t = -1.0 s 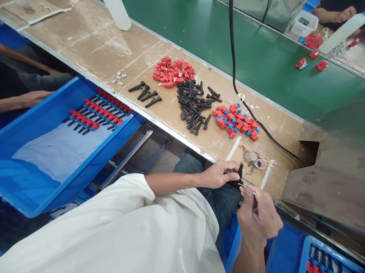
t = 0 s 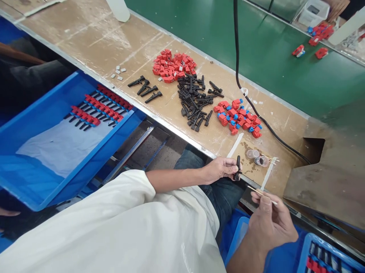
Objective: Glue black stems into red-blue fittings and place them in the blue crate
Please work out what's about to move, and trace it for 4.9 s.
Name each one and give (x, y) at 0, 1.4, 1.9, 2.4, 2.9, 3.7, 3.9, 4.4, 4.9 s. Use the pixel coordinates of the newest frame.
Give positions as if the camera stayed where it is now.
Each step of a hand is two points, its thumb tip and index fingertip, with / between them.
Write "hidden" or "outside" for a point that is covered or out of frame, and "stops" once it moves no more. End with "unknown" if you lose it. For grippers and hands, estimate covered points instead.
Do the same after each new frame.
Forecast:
black plastic stem: (238, 168) (215, 148) (210, 144) (210, 143) (210, 145) (221, 155) (222, 156) (224, 155) (225, 154)
red-blue fitting: hidden (239, 129) (230, 143) (231, 160) (231, 161) (231, 172) stops
thin wooden glue stick: (262, 195) (270, 161) stops
left hand: (242, 170)/(239, 172) (216, 147)/(218, 148) (211, 143)/(213, 144) (210, 142)/(213, 143) (211, 144)/(213, 145) (227, 155)/(222, 158) (229, 157)/(220, 159) (232, 161)/(221, 160) (227, 159)/(226, 159)
right hand: (264, 195)/(266, 193) (233, 131)/(238, 128) (222, 140)/(226, 141) (235, 154)/(228, 151) (233, 163)/(228, 156) (236, 173)/(232, 160) (233, 175)/(237, 159) (227, 180)/(237, 161) (223, 179)/(233, 162)

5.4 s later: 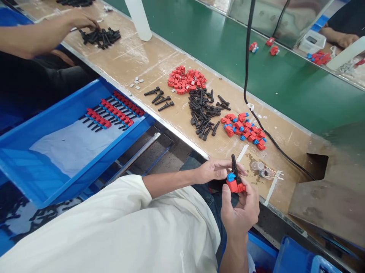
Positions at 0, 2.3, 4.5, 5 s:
black plastic stem: (235, 168) (235, 192) outside outside
red-blue fitting: (234, 184) (239, 213) outside outside
left hand: (228, 172)/(239, 177) (239, 210)/(249, 212) outside outside
right hand: (226, 187)/(238, 179) (253, 220)/(229, 213) outside outside

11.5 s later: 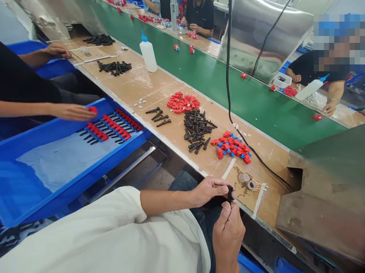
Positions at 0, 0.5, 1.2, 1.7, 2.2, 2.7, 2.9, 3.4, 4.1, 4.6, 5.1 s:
black plastic stem: (229, 194) (227, 199) (224, 192) (233, 193) (241, 196) (243, 200) (243, 200) (240, 199) (240, 202) (236, 201) (236, 203)
thin wooden glue stick: (261, 187) (261, 189) (260, 190) (267, 193) (266, 191) (261, 199) (260, 198) (254, 197) (256, 201) (252, 201) (254, 205)
left hand: (229, 191)/(230, 193) (232, 190)/(232, 194) (231, 189)/(229, 189) (239, 190)/(238, 190) (247, 194)/(241, 193) (249, 198)/(247, 198) (249, 199)/(246, 199) (247, 200)/(242, 197) (245, 202)/(242, 199) (242, 198)/(241, 198) (242, 201)/(239, 199)
right hand: (224, 208)/(220, 204) (264, 191)/(264, 188) (259, 190)/(256, 186) (270, 193)/(267, 195) (277, 193)/(273, 198) (272, 202)/(268, 202) (269, 200)/(265, 200) (255, 201)/(252, 198) (259, 205)/(256, 201) (257, 209)/(253, 205) (257, 211)/(255, 206)

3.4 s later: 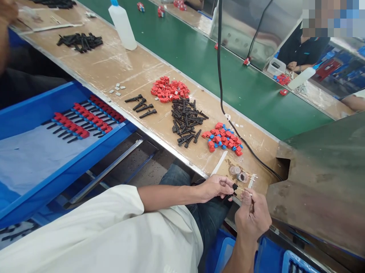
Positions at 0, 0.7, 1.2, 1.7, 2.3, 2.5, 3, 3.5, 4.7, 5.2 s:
black plastic stem: (232, 191) (231, 195) (228, 194) (228, 196) (223, 190) (215, 185) (194, 169) (196, 167) (214, 187) (213, 183)
red-blue fitting: hidden hidden hidden hidden hidden hidden (213, 143) (220, 163) (225, 192) (231, 193)
thin wooden glue stick: (245, 190) (247, 195) (243, 195) (245, 199) (249, 180) (250, 177) stops
left hand: (238, 193)/(234, 189) (237, 196)/(233, 191) (234, 192)/(232, 190) (233, 194)/(231, 191) (227, 189)/(226, 186) (217, 183)/(219, 181) (194, 164)/(200, 162) (197, 163)/(200, 162) (221, 184)/(216, 179) (219, 178)/(214, 176)
right hand: (246, 194)/(244, 190) (251, 197)/(247, 193) (248, 202)/(245, 199) (248, 204)/(246, 200) (254, 182)/(252, 176) (263, 184)/(267, 177) (209, 144)/(215, 143) (221, 161)/(219, 163) (229, 195)/(230, 182) (230, 199)/(233, 189)

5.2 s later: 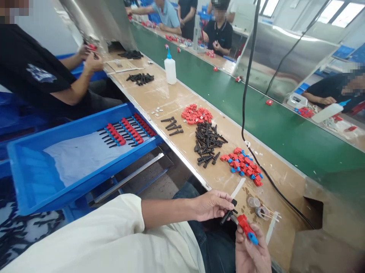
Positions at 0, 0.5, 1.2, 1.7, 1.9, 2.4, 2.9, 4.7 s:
black plastic stem: (229, 212) (225, 208) (227, 223) (225, 223) (223, 223) (219, 222) (220, 221) (235, 261)
red-blue fitting: (247, 229) (244, 227) (240, 225) (236, 226) (234, 225) (232, 224) (228, 236) outside
left hand: (236, 208)/(230, 205) (233, 205)/(227, 201) (237, 226)/(229, 215) (235, 228)/(227, 217) (233, 228)/(225, 218) (230, 227)/(225, 220) (228, 239)/(227, 229) outside

